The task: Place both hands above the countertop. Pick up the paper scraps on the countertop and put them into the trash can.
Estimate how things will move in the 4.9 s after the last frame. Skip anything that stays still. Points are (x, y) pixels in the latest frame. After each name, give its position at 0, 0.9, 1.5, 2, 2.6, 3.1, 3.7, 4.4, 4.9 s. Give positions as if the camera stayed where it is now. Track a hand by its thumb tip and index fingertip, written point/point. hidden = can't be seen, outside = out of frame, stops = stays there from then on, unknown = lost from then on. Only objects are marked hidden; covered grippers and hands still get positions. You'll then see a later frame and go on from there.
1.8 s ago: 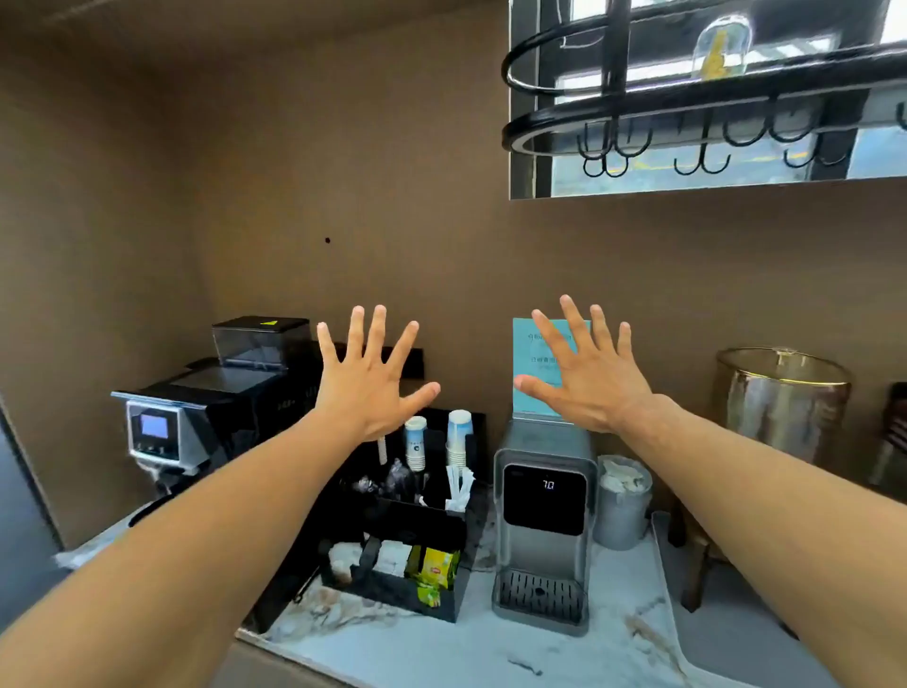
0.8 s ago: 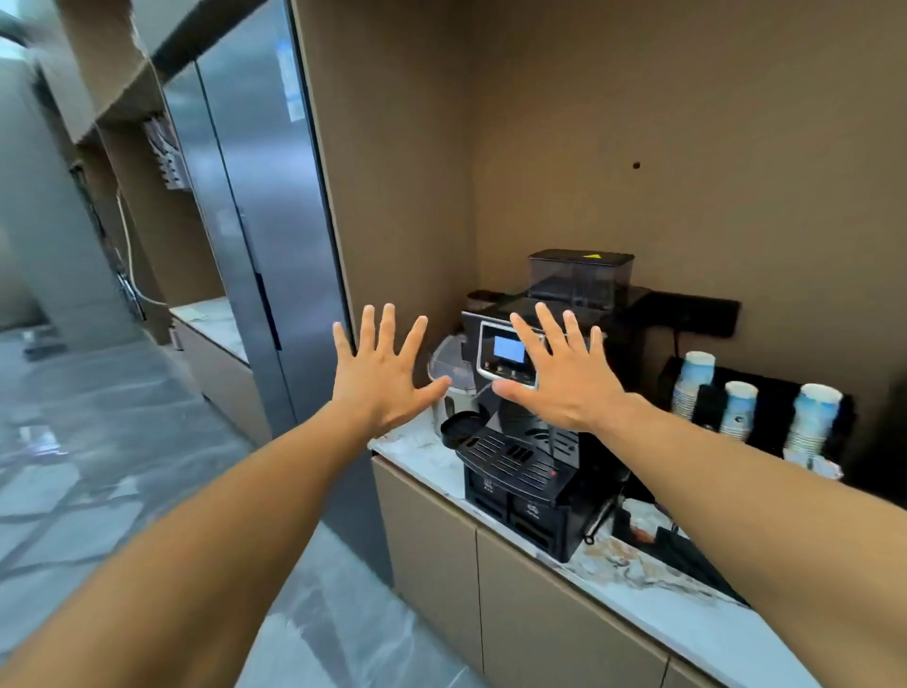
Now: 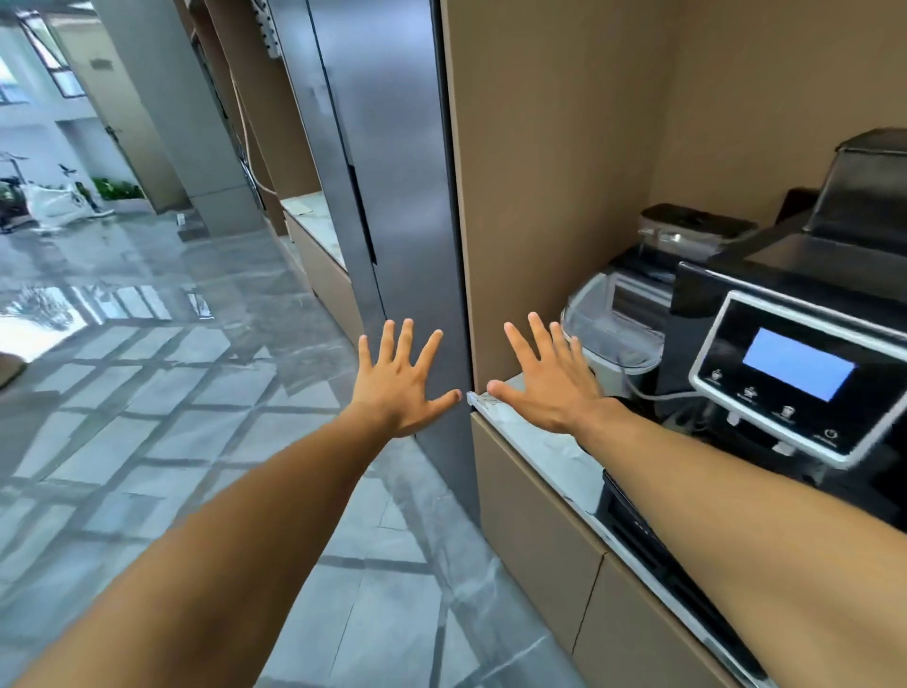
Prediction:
white paper scrap: hidden hidden hidden (520, 424) (567, 565) outside outside outside outside
white paper scrap: hidden hidden (559, 435) (546, 448) (608, 609) outside outside hidden outside
left hand: (460, 387)/(435, 326) (502, 413)/(527, 400) (514, 410)/(538, 412) (512, 411)/(525, 417) (569, 534)/(584, 549) outside outside outside outside
right hand: (491, 380)/(512, 322) (549, 437)/(563, 420) (565, 444)/(569, 437) (560, 454)/(559, 450) (621, 626)/(618, 616) outside outside unknown

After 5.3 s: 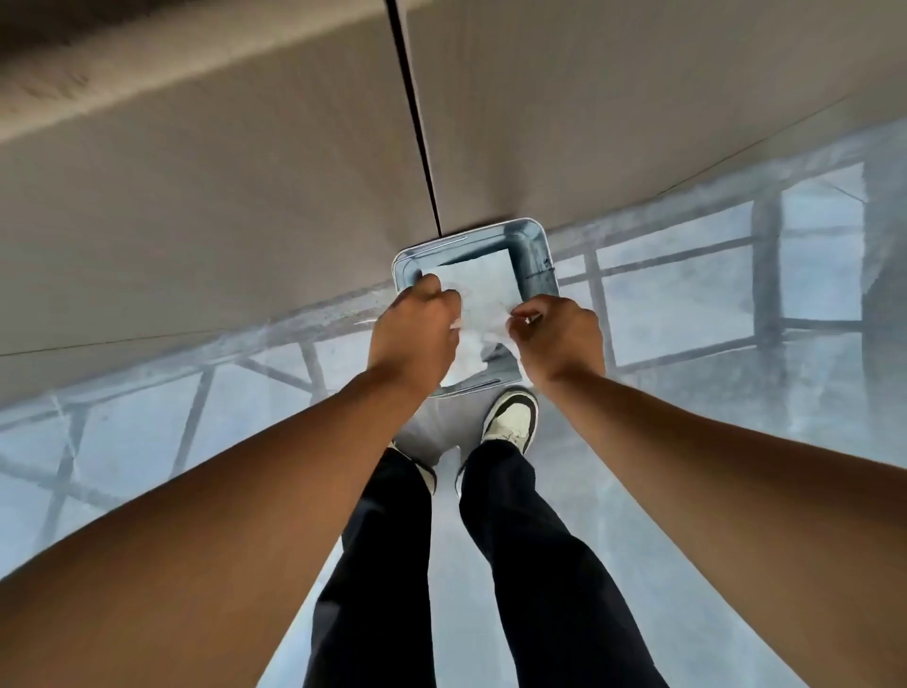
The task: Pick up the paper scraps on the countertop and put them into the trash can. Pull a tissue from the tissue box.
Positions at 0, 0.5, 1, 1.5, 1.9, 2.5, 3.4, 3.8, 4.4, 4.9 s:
left hand: (444, 328)/(448, 317) (441, 328)/(451, 311) (471, 353)/(447, 266) (471, 406)/(378, 247) (550, 566)/(313, 133) unknown
right hand: (517, 312)/(512, 310) (505, 310)/(505, 295) (485, 316)/(511, 267) (510, 378)/(563, 231) unknown

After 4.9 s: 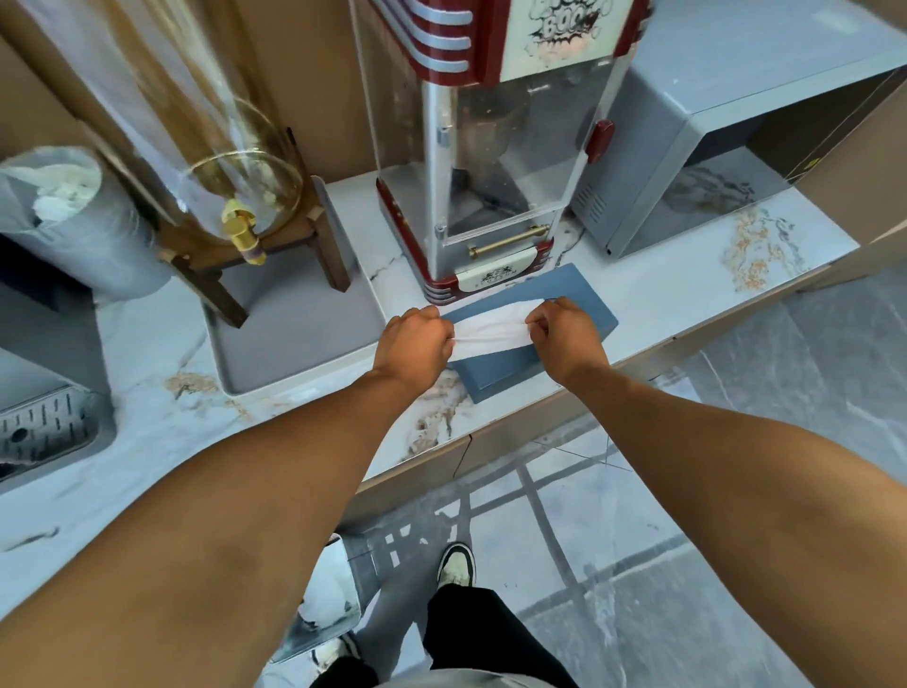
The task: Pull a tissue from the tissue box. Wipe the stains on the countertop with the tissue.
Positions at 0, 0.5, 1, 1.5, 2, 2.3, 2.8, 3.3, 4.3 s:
white tissue sheet: (492, 331) (301, 402) (106, 480) (118, 481) (91, 495) (96, 497) (123, 479) (123, 532) (146, 556)
left hand: (444, 337)/(444, 343) (233, 410)/(240, 407) (22, 509)/(42, 502) (43, 525)/(66, 503) (19, 536)/(11, 497) (20, 549)/(15, 510) (33, 548)/(37, 507) stops
right hand: (541, 314)/(533, 320) (348, 394)/(348, 411) (165, 455)/(167, 458) (169, 457)/(171, 460) (137, 465)/(145, 456) (108, 494)/(110, 469) (143, 463)/(140, 459) (148, 506)/(137, 505) (160, 537)/(160, 538)

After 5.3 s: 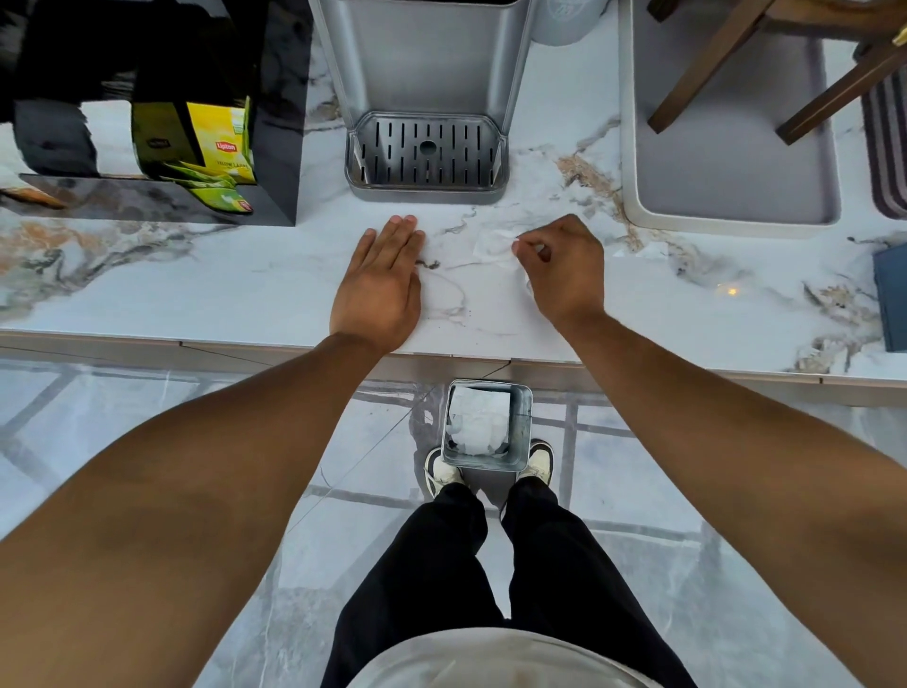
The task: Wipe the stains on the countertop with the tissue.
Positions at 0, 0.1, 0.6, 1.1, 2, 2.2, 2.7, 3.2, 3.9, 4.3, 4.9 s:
white tissue sheet: (505, 248) (511, 280) (494, 335) (429, 251) (526, 199) (517, 209) (554, 293) (621, 265) (517, 295) (495, 286) (530, 295)
left hand: (409, 269)/(413, 232) (409, 268)/(413, 232) (409, 270)/(413, 233) (396, 273)/(407, 235) (395, 276)/(410, 237) (396, 275)/(410, 237) (398, 273)/(410, 235) (396, 275)/(410, 236) (397, 277)/(410, 238) (411, 266)/(419, 247) (483, 278)/(467, 277)
right hand: (523, 250)/(520, 252) (523, 277)/(522, 277) (520, 319)/(518, 315) (443, 252)/(440, 249) (550, 201)/(540, 202) (535, 219)/(529, 218) (584, 298)/(580, 291) (630, 269)/(622, 261) (545, 288)/(541, 281) (517, 284)/(516, 261) (582, 294)/(588, 271)

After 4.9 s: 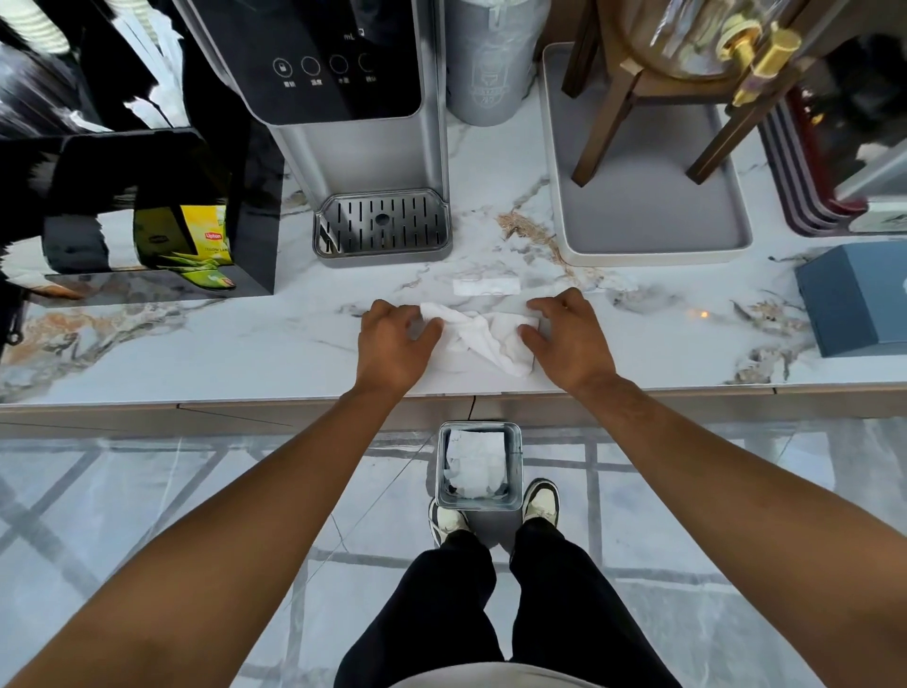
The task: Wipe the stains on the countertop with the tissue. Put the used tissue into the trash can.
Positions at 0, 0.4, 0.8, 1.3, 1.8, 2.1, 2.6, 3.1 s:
white tissue sheet: (480, 335) (478, 336) (476, 340) (486, 414) (488, 477) (482, 478) (475, 480) (471, 468)
left hand: (435, 324)/(424, 325) (421, 327)/(418, 330) (409, 340)/(408, 344) (412, 422)/(405, 422) (433, 477)/(435, 479) (437, 477)/(443, 480) (443, 479)/(449, 484) (438, 485)/(438, 484)
right hand: (527, 330)/(533, 309) (534, 326)/(534, 324) (538, 326)/(538, 315) (548, 399)/(548, 396) (540, 471)/(535, 468) (525, 475)/(519, 475) (507, 476)/(503, 474) (524, 469)/(527, 461)

